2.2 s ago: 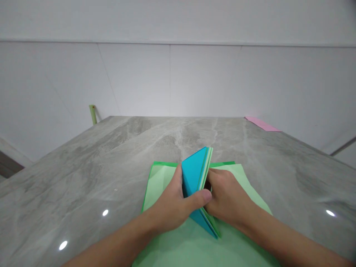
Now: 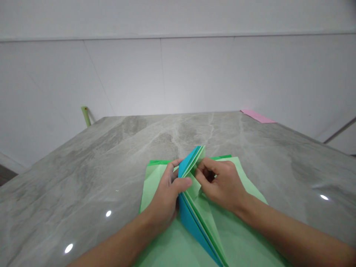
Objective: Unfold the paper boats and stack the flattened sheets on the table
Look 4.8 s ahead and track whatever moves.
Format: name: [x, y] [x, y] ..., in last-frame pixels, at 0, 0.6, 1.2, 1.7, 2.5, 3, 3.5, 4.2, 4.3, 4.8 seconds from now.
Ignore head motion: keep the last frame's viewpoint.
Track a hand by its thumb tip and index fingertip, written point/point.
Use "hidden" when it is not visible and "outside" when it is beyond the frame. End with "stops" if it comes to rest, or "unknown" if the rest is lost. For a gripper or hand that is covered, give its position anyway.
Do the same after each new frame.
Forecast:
blue paper boat with nested boats: [189, 203] [173, 210] [180, 204] [184, 196] [192, 170] [186, 190] [192, 201] [179, 185] [177, 182] [180, 173]
light green paper boat: [199, 199] [189, 199] [192, 196] [192, 185] [196, 176] [201, 193] [207, 201] [190, 186] stops
left hand: [194, 178]/[187, 162] [185, 169]/[194, 164] [185, 164]/[189, 157] [174, 161]/[182, 158] [194, 171]/[177, 149] [200, 181]/[187, 158] [199, 179]/[193, 163] [176, 185]/[182, 155] [176, 185]/[182, 154] [181, 189]/[184, 155]
right hand: [199, 171]/[205, 181] [199, 162]/[206, 160] [190, 182]/[188, 180] [188, 173]/[183, 165] [190, 176]/[182, 172] [192, 183]/[188, 173] [191, 170]/[188, 173] [199, 178]/[187, 180] [198, 180]/[187, 181] [189, 183]/[188, 187]

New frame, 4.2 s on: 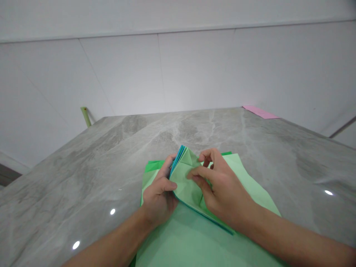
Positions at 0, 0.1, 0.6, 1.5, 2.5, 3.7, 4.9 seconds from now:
blue paper boat with nested boats: [179, 185] [177, 181] [180, 173] [180, 192] [119, 180] stops
light green paper boat: [190, 185] [188, 184] [188, 184] [201, 182] [190, 168] [186, 174] [184, 163]
dark green paper boat: hidden hidden hidden [197, 222] [115, 162] stops
left hand: [175, 185]/[182, 154] [176, 185]/[181, 152] [181, 190]/[184, 154] [186, 162]/[176, 152] [178, 165]/[187, 156] [157, 169]/[171, 167] [157, 154]/[159, 165]
right hand: [200, 177]/[188, 180] [198, 180]/[187, 180] [189, 183]/[189, 186] [198, 162]/[207, 170] [199, 156]/[201, 161] [200, 155]/[198, 157] [210, 141]/[212, 144]

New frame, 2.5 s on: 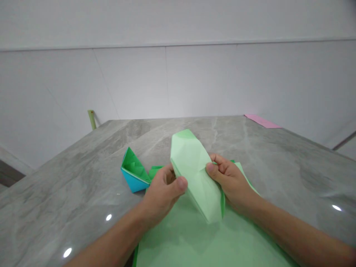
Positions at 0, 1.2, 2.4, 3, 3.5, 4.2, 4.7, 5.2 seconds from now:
light green paper boat: [196, 175] [191, 182] [189, 171] [188, 176] [195, 173] [209, 209] [210, 235] [219, 234]
left hand: [187, 173]/[193, 163] [165, 175]/[179, 174] [165, 160]/[166, 171] [161, 156]/[163, 162] [157, 151]/[155, 158] [146, 169]/[138, 169] outside/[229, 264] [187, 210]/[186, 191]
right hand: [205, 164]/[206, 168] [206, 163]/[204, 165] [216, 149]/[217, 152] [212, 150]/[208, 155] [223, 142]/[219, 144] [243, 161]/[244, 169] [247, 186]/[249, 197] outside/[222, 250]

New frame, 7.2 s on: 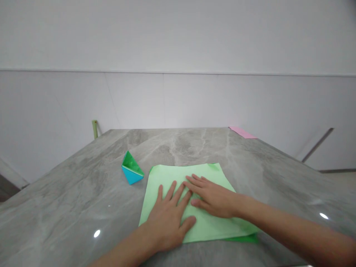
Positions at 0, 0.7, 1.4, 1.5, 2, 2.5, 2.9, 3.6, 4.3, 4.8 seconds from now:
blue paper boat with nested boats: [132, 175] [132, 175] [132, 175] [132, 175] [117, 181] [188, 184] [182, 195] [175, 196] [172, 198] [169, 197]
dark green paper boat: [132, 163] [132, 163] [132, 163] [132, 163] [123, 170] [193, 181] [188, 184] [182, 190] [181, 192] [179, 190]
left hand: [194, 216]/[191, 190] [163, 180]/[158, 163] [179, 222]/[184, 195] [170, 210]/[175, 197] [117, 161]/[115, 169] [186, 169]/[183, 174] [185, 167]/[182, 175] [185, 172]/[188, 179] [181, 173]/[192, 184] [177, 168]/[193, 185]
right hand: [194, 202]/[185, 185] [207, 179]/[202, 169] [204, 182]/[200, 166] [204, 181]/[200, 166] [205, 157]/[200, 152] [195, 171]/[191, 165] [192, 182]/[192, 183] [191, 184]/[187, 187] [189, 185]/[188, 188] [193, 172]/[192, 169]

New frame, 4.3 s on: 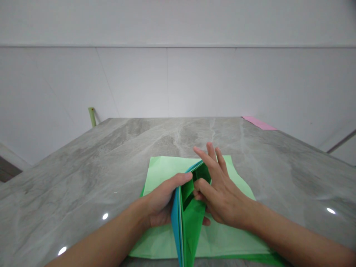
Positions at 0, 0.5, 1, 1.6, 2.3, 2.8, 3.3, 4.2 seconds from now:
blue paper boat with nested boats: [177, 215] [173, 212] [173, 218] [184, 220] [190, 223] [178, 202] [180, 189] [127, 157]
dark green paper boat: [192, 208] [189, 201] [192, 207] [202, 208] [211, 207] [207, 196] [211, 185] [201, 177]
left hand: [190, 174]/[205, 190] [184, 166]/[207, 192] [188, 172]/[208, 203] [197, 178]/[212, 191] [192, 170]/[221, 199] [194, 178]/[206, 184] [188, 168]/[191, 174] [201, 176]/[203, 185]
right hand: [200, 189]/[200, 194] [206, 171]/[204, 167] [208, 172]/[210, 174] [220, 161]/[218, 168] [232, 150]/[224, 160] [232, 145]/[223, 150] [205, 165]/[202, 162] [214, 156]/[205, 161]

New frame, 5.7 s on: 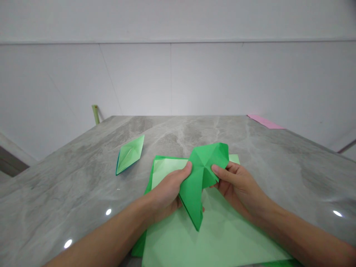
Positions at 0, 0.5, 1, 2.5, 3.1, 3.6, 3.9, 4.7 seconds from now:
dark green paper boat: [200, 174] [203, 179] [201, 178] [208, 191] [203, 189] [209, 173] [203, 161] [207, 161]
left hand: [192, 162]/[207, 178] [193, 166]/[203, 168] [197, 175]/[202, 166] [201, 196]/[210, 187] [197, 197]/[204, 193] [185, 161]/[181, 166] [167, 149]/[163, 154] [147, 146]/[144, 150]
right hand: [212, 166]/[210, 173] [210, 171]/[203, 167] [211, 175]/[200, 166] [219, 176]/[207, 169] [218, 174]/[207, 168] [226, 167]/[214, 158] [228, 151]/[223, 144] [247, 149]/[247, 149]

